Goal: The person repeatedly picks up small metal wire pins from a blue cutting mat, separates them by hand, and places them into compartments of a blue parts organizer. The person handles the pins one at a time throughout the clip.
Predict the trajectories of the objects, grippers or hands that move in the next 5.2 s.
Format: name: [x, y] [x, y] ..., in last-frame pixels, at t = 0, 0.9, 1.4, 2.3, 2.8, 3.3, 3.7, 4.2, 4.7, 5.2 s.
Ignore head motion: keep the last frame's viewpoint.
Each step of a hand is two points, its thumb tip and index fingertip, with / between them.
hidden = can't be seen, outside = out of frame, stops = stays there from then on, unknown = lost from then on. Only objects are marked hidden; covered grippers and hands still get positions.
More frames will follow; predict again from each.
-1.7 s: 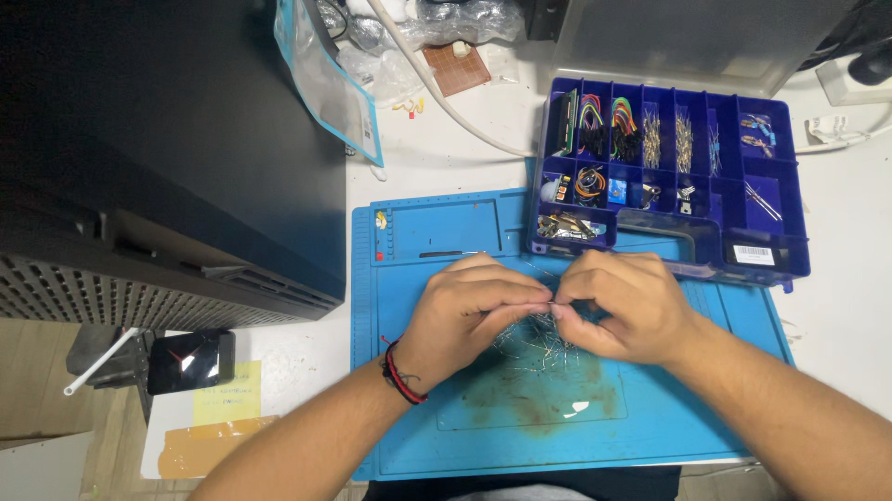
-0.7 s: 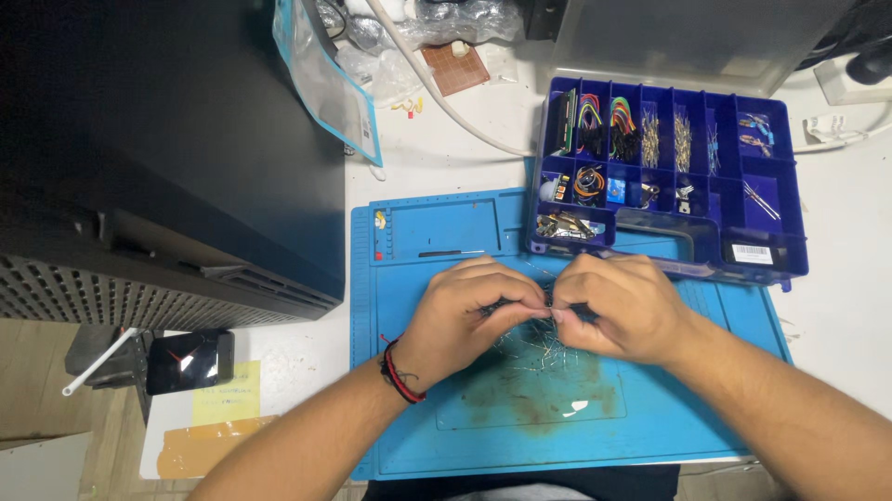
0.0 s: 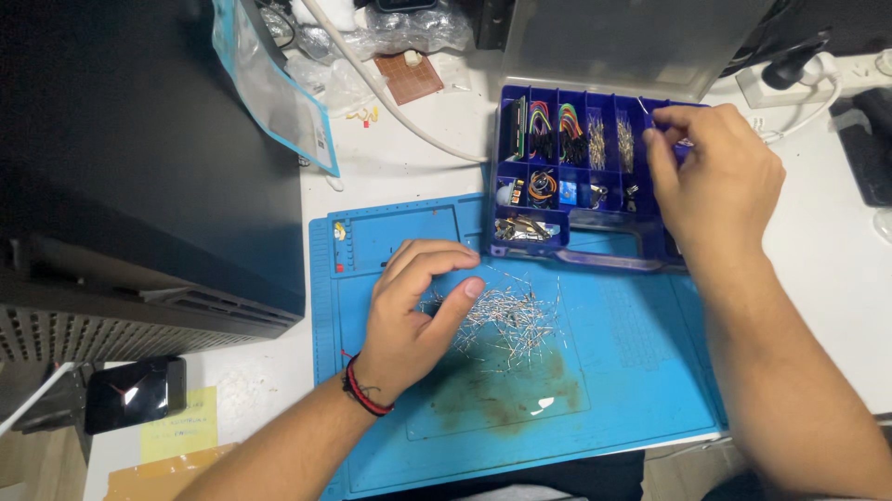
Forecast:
small blue resistor with wire leads: hidden hidden hidden [491, 281] [497, 277] [515, 253] [665, 134] hidden hidden hidden
left hand: [476, 280]/[475, 265] [364, 240]/[370, 217] [383, 236]/[385, 216] [478, 278]/[448, 220] [486, 285]/[494, 272] [493, 295]/[480, 228] [476, 278]/[472, 234] [494, 337]/[500, 295] [429, 246]/[408, 250] [456, 280]/[451, 260]
right hand: [656, 130]/[660, 116] [489, 312]/[480, 297] [461, 323]/[462, 308] [494, 292]/[500, 281] [500, 278]/[503, 272] [521, 256]/[527, 254] [673, 144]/[689, 153] [625, 167]/[626, 174] [523, 314]/[519, 297] [531, 322]/[529, 318]

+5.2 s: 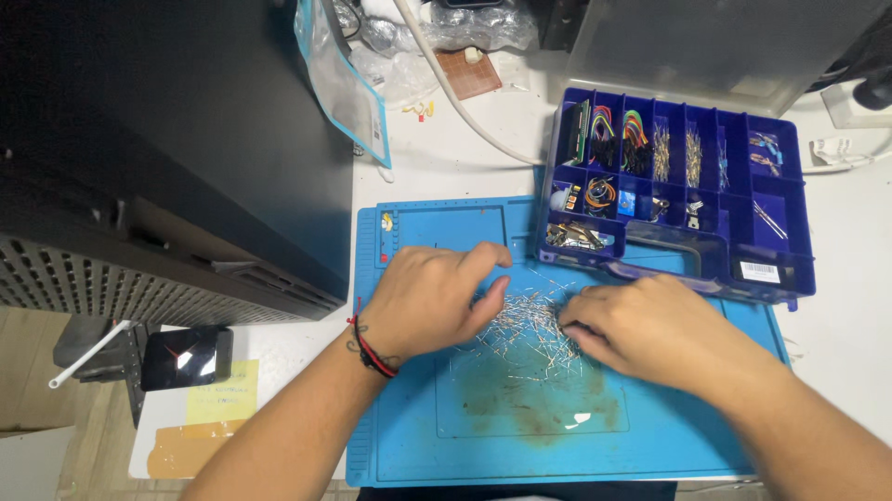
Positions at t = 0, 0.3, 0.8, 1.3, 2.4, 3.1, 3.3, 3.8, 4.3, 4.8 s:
small blue resistor with wire leads: hidden hidden hidden [539, 309] [546, 304] [547, 299] [548, 298] [552, 304] [549, 298] [590, 240]
left hand: [501, 282]/[498, 261] [500, 281]/[508, 259] [508, 289]/[515, 268] [532, 310]/[521, 306] [538, 310]/[537, 314] [536, 303]/[544, 294] [537, 300]/[544, 296] [535, 301]/[542, 300] [529, 295]/[540, 292] [523, 283]/[527, 241]
right hand: [573, 333]/[570, 329] [570, 332]/[569, 317] [557, 324]/[568, 321] [549, 312]/[556, 308] [556, 299]/[557, 305] [564, 292]/[561, 299] [562, 289]/[558, 293] [561, 299]/[565, 301] [559, 294]/[559, 299] [610, 240]/[606, 245]

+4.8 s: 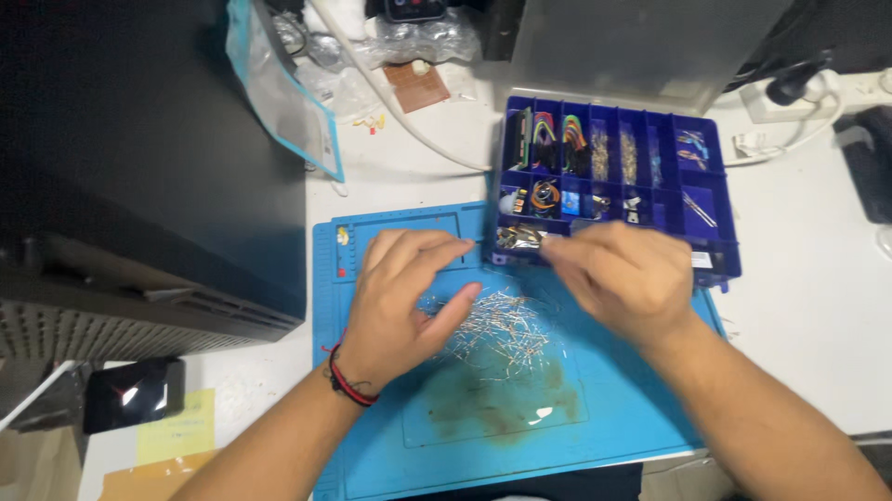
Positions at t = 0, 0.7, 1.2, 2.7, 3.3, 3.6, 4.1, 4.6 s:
left hand: [475, 287]/[474, 246] [446, 286]/[475, 276] [451, 311]/[429, 322] [442, 320]/[444, 321] [444, 322]/[438, 335] [450, 333]/[439, 332] [449, 326]/[439, 332] [448, 350]/[440, 342]
right hand: [554, 239]/[551, 245] [674, 159]/[693, 111] [550, 257]/[573, 253] [489, 343]/[499, 337] [495, 338]/[513, 335] [498, 331]/[514, 329] stops

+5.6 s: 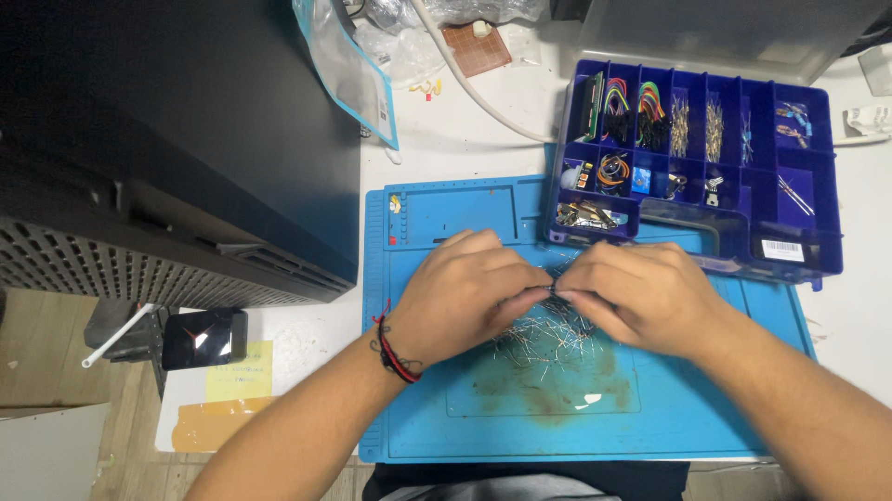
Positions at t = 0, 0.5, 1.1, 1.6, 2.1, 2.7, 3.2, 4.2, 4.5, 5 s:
small blue resistor with wire leads: [553, 288] [553, 291] [556, 291] [563, 283] [775, 107] hidden hidden hidden hidden hidden
left hand: [542, 289]/[543, 286] [541, 294]/[545, 290] [543, 291]/[549, 288] [542, 288]/[547, 286] [513, 255]/[510, 254] [485, 282]/[472, 292] [493, 306]/[485, 318] [490, 294]/[492, 307] [513, 276]/[500, 289] [544, 280]/[531, 278]
right hand: [565, 291]/[562, 291] [566, 288]/[561, 292] [568, 286]/[562, 290] [580, 278]/[574, 282] [794, 112]/[798, 107] [744, 134]/[759, 104] [629, 214]/[630, 214] [621, 226]/[620, 233] [586, 281]/[586, 247] [567, 286]/[570, 287]

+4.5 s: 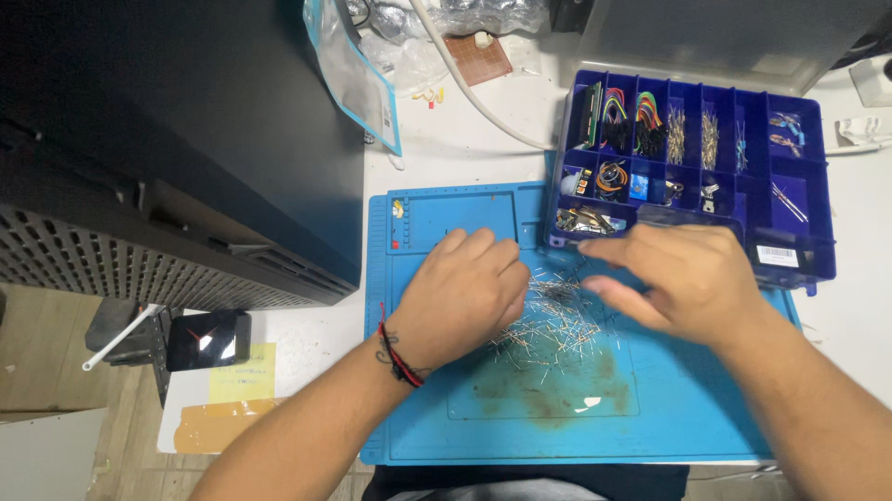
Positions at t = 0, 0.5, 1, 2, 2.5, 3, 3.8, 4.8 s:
left hand: [515, 280]/[502, 292] [545, 284]/[532, 281] [551, 292]/[562, 285] [551, 292]/[560, 284] [547, 292]/[556, 284] [551, 290]/[556, 275] [542, 273]/[549, 262] [567, 345]/[595, 303]
right hand: [586, 285]/[586, 251] [568, 289]/[571, 290] [575, 277]/[570, 282] [570, 282]/[569, 279] [577, 271]/[566, 256] [554, 307]/[558, 244] [696, 177]/[753, 99] [675, 199]/[722, 209]

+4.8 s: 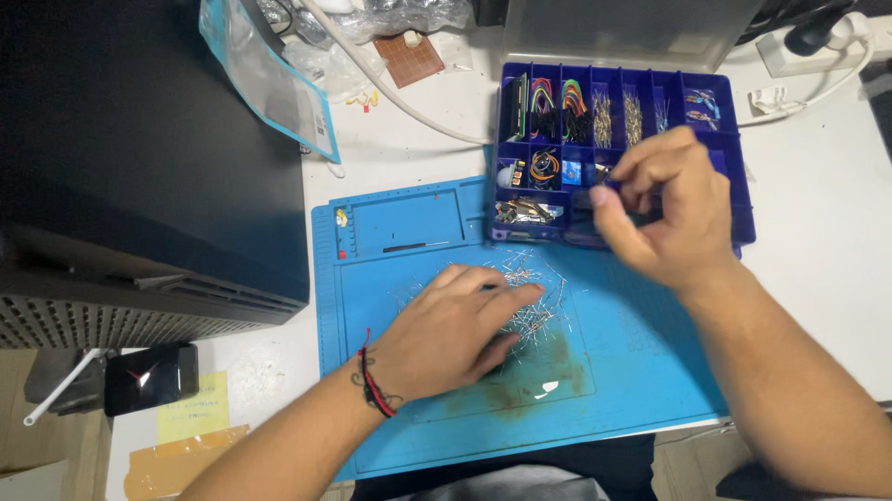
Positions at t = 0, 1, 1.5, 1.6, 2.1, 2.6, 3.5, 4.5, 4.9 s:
small blue resistor with wire leads: hidden hidden hidden hidden [500, 302] [508, 295] [510, 297] [556, 205] [665, 120]
left hand: [516, 336]/[537, 293] [486, 315]/[494, 314] [500, 320]/[495, 316] [501, 317]/[493, 313] [488, 305]/[479, 303] [498, 296]/[488, 297] [501, 294]/[496, 291] [478, 271]/[477, 240] [486, 280]/[488, 251]
right hand: [599, 184]/[641, 189] [539, 330]/[546, 320] [532, 323]/[539, 316] [531, 323]/[540, 314] [520, 310]/[525, 300] [511, 298]/[524, 295] [513, 296]/[517, 296] [562, 202]/[567, 201] [675, 129]/[679, 119]

